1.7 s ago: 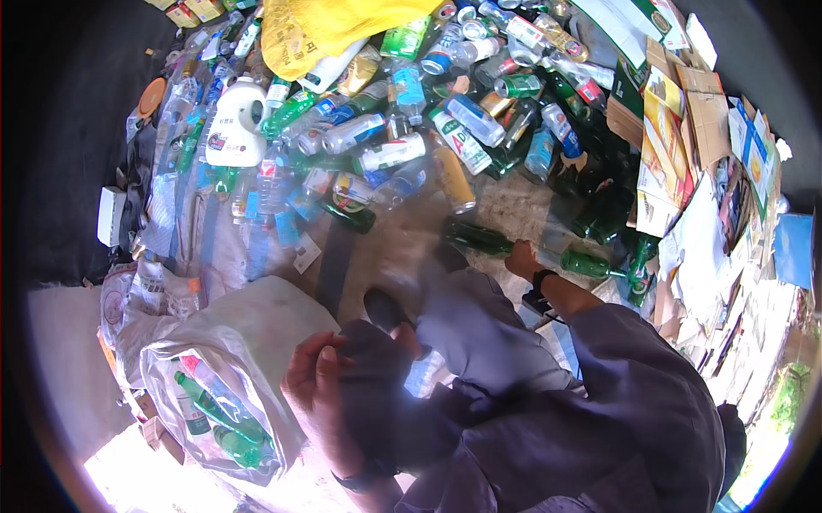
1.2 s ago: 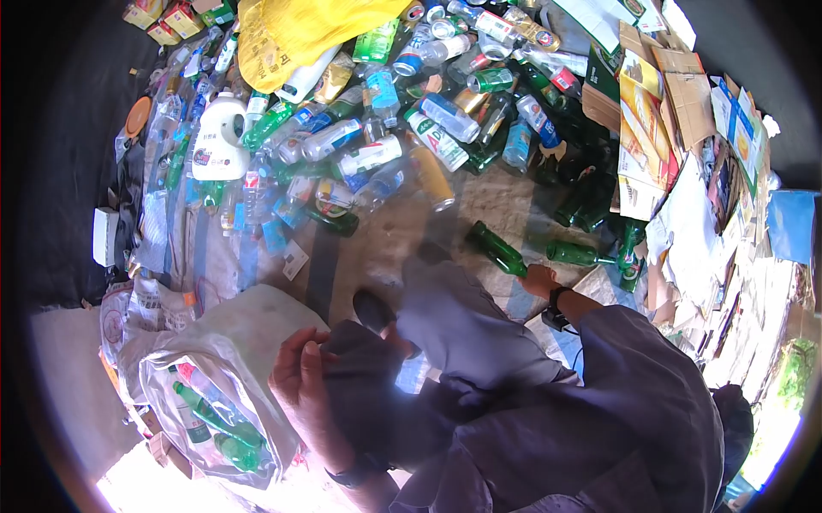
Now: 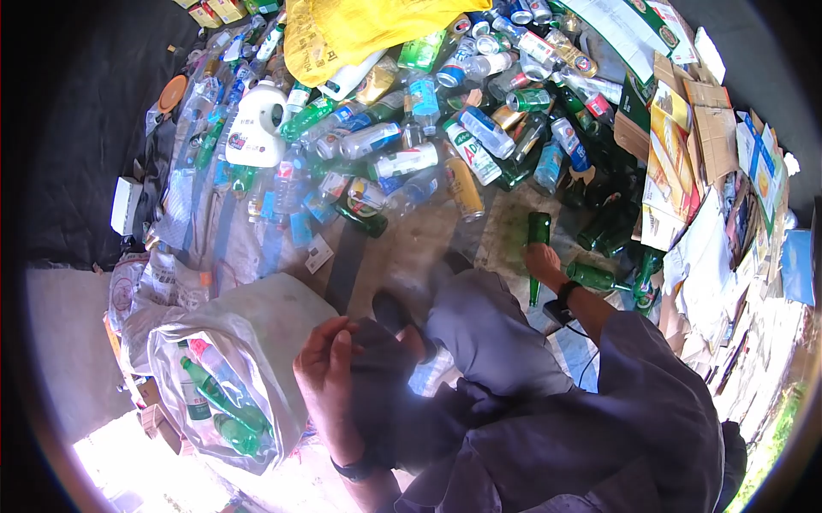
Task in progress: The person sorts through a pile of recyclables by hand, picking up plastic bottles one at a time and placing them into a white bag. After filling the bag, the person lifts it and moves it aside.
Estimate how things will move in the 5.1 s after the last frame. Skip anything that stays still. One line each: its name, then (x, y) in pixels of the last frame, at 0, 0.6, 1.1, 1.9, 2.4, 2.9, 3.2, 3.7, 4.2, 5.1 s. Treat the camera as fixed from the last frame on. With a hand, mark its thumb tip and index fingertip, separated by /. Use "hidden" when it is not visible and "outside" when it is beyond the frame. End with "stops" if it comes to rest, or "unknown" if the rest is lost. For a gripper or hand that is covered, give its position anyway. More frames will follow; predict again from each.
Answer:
left hand: (342, 329)/(344, 315) (339, 331)/(340, 317) (339, 337)/(339, 322) (341, 339)/(343, 326) (337, 344)/(339, 331) (338, 352)/(337, 338) (340, 356)/(336, 343) (336, 368)/(335, 351) (331, 354)/(335, 342) (317, 325)/(321, 309)
right hand: (523, 247)/(531, 255) (455, 211)/(470, 210) (466, 223)/(480, 215) (504, 243)/(507, 239) (488, 216)/(487, 212) (466, 220)/(462, 219) (470, 244)/(472, 244) (466, 217)/(471, 219) (428, 94)/(437, 100) (407, 56)/(425, 60)

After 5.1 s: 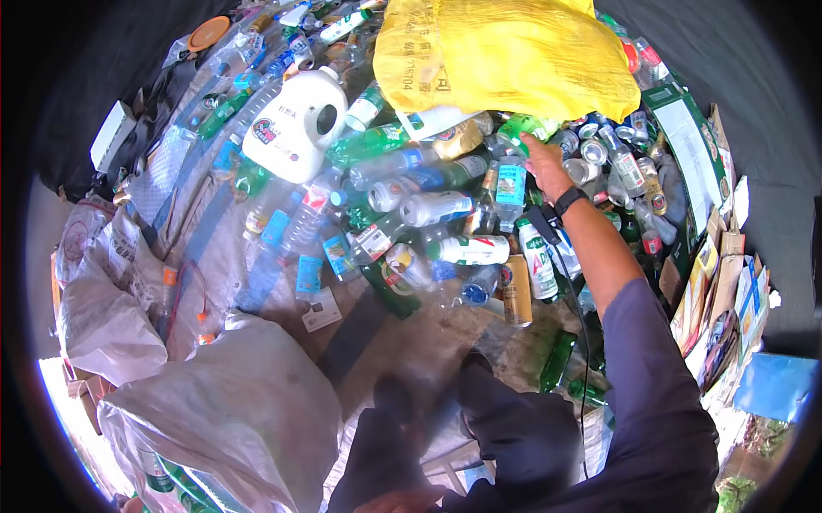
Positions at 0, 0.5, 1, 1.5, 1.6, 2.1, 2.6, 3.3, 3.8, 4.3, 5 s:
large green tea bottle: (528, 130) (516, 137) (514, 132) (518, 138) (522, 144) (504, 266) outside outside (199, 495) stops
white woven bag: (229, 421) (229, 421) (229, 421) (229, 421) (229, 421) (229, 421) (229, 421) (204, 420) (207, 410) (201, 431) (197, 451)
left hand: outside/(437, 491) outside/(445, 509) (453, 510)/(445, 490) (442, 508)/(435, 489) outside/(436, 495) outside/(459, 510) outside outside outside outside outside
right hand: (520, 129)/(528, 140) (527, 153)/(538, 167) (493, 139)/(524, 144) (507, 137)/(508, 137) (517, 145)/(510, 145) (521, 299)/(499, 275) outside outside (273, 510)/(267, 466) outside/(280, 493) (338, 501)/(327, 440)

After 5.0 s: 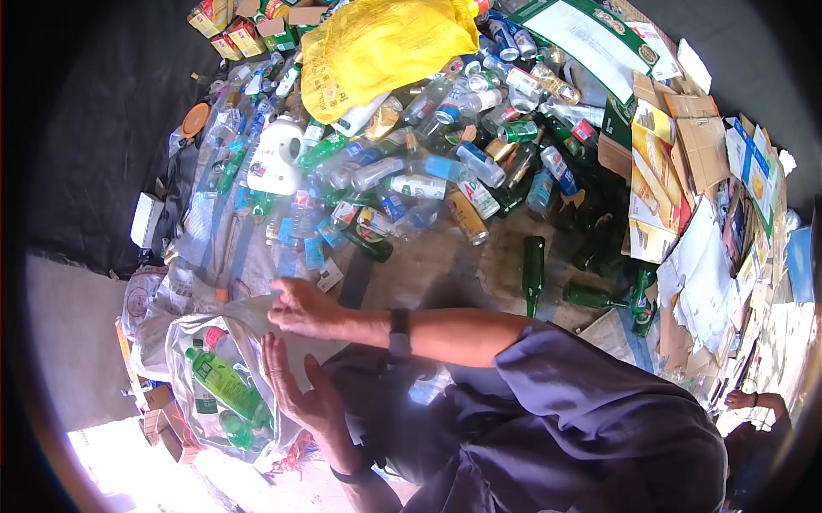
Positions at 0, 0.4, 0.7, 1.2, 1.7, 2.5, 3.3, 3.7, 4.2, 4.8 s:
white bottle with green cap: (416, 187) (416, 187) (416, 187) (415, 186) (408, 187) (404, 194) (233, 399) (213, 413) (214, 412) (193, 393)
left hand: (303, 354)/(280, 336) (313, 337)/(302, 320) (314, 342)/(305, 326) (316, 336)/(318, 331) (311, 338)/(312, 332) (309, 349)/(309, 341) (266, 428)/(215, 428) (222, 434)/(197, 425) (231, 427)/(190, 415) (195, 395)/(182, 388)
right hand: (274, 312)/(276, 283) (291, 246)/(294, 237) (368, 158)/(366, 163) (432, 192)/(435, 186) (419, 186)/(415, 176) (402, 202)/(408, 187) (228, 423)/(242, 408) (249, 425)/(251, 409) (295, 373)/(299, 366) (304, 371)/(306, 365)

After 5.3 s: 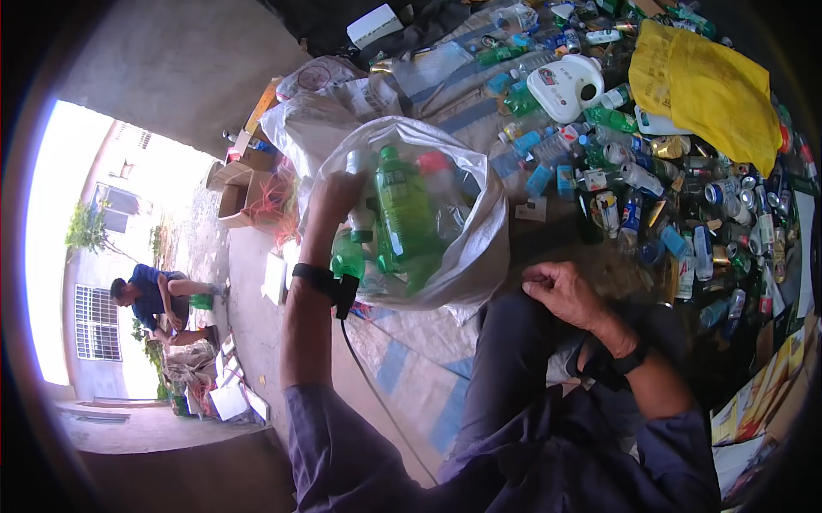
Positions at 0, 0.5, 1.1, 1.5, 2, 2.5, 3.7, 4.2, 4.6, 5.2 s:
white bottle with green cap: (360, 192) (351, 223) (364, 225) stops
clear bottle with light blue label: (673, 241) (673, 241) (673, 241) (673, 241) (673, 241) (673, 241) (673, 241) (673, 241) (676, 241) (633, 219)
left hand: (358, 178)/(358, 181) (350, 191)/(352, 208) (340, 192)/(329, 197) (317, 200)/(315, 186) (294, 176)/(292, 175) (345, 175)/(334, 151) (553, 309)/(556, 296) (571, 305)/(570, 294) (575, 303)/(573, 292) (584, 307)/(587, 286)
right hand: (526, 283)/(524, 275) (521, 287)/(518, 278) (523, 285)/(517, 278) (527, 285)/(524, 279) (527, 286)/(525, 282) (530, 286)/(527, 280) (605, 276)/(609, 267) (690, 261)/(703, 260) (691, 249)/(687, 258) (679, 220)/(675, 228)

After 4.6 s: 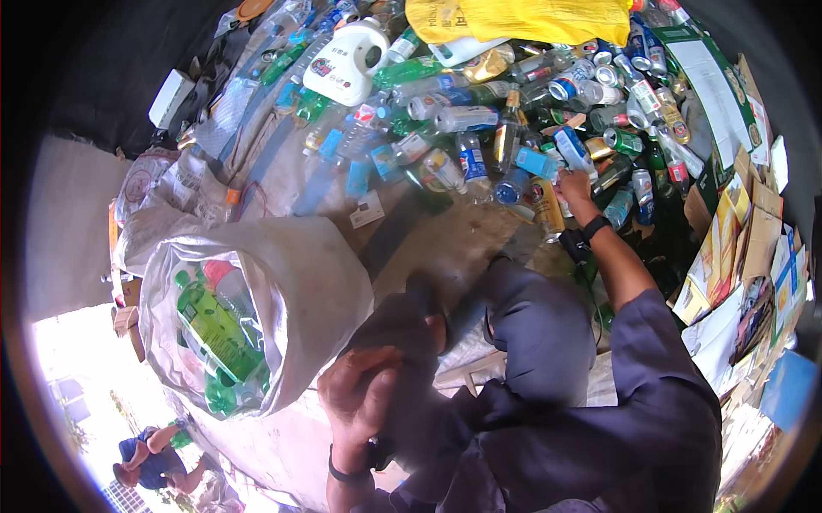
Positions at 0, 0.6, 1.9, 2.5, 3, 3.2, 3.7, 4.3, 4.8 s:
clear bottle with light blue label: (536, 163) (431, 213) (180, 353) (182, 348) (182, 358) stops
left hand: (388, 370)/(386, 351) (392, 380)/(382, 358) (177, 365)/(164, 356) (179, 366)/(160, 353) (172, 376)/(157, 362) (212, 404)/(196, 386) (411, 381)/(416, 367) (415, 365)/(416, 349) (384, 384)/(384, 368)
right hand: (558, 163)/(558, 173) (494, 184)/(497, 193) (349, 353)/(346, 340) (354, 355)/(352, 340) (359, 353)/(359, 339) (368, 344)/(364, 330) (566, 211)/(563, 208) (507, 196)/(500, 174) (508, 205)/(514, 175)

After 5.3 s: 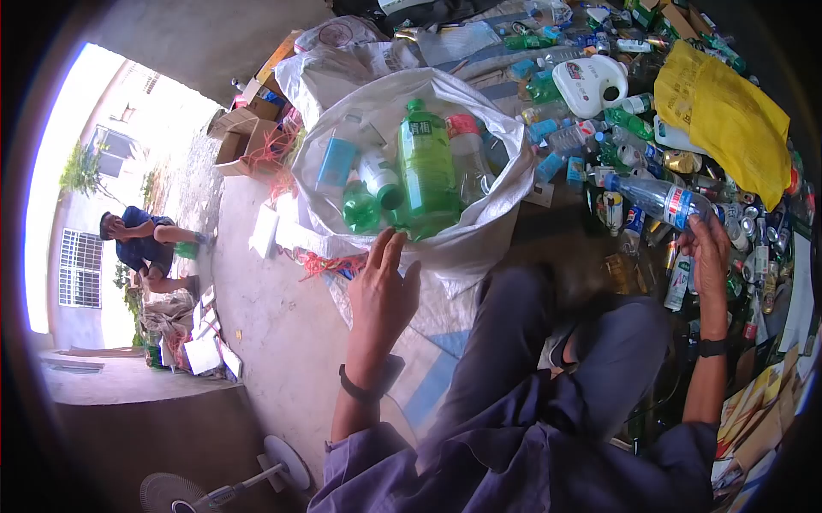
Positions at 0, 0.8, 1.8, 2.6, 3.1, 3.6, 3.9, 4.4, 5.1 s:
clear water bottle with blue and red label: (665, 201) (422, 230) (441, 223) (436, 221) (436, 221) (436, 221) (436, 221) (436, 221) hidden
white AD bottle with green cap: (678, 281) (678, 281) (678, 281) (678, 281) (678, 281) (677, 276) (668, 286) (658, 246) (378, 173)
left hand: (413, 261)/(405, 236) (405, 268)/(405, 266) (419, 274)/(421, 264) (547, 275)/(560, 258) (560, 277)/(570, 256) (553, 277)/(562, 255) (557, 280)/(563, 262) (551, 299)/(556, 268) (422, 258)/(370, 194)
right hand: (693, 218)/(689, 211) (413, 256)/(434, 181) (464, 248)/(491, 189) (656, 338)/(661, 332) (670, 299)/(686, 301) (662, 297)/(668, 306) (654, 302)/(657, 307) (665, 277)/(661, 273) (427, 249)/(421, 236)

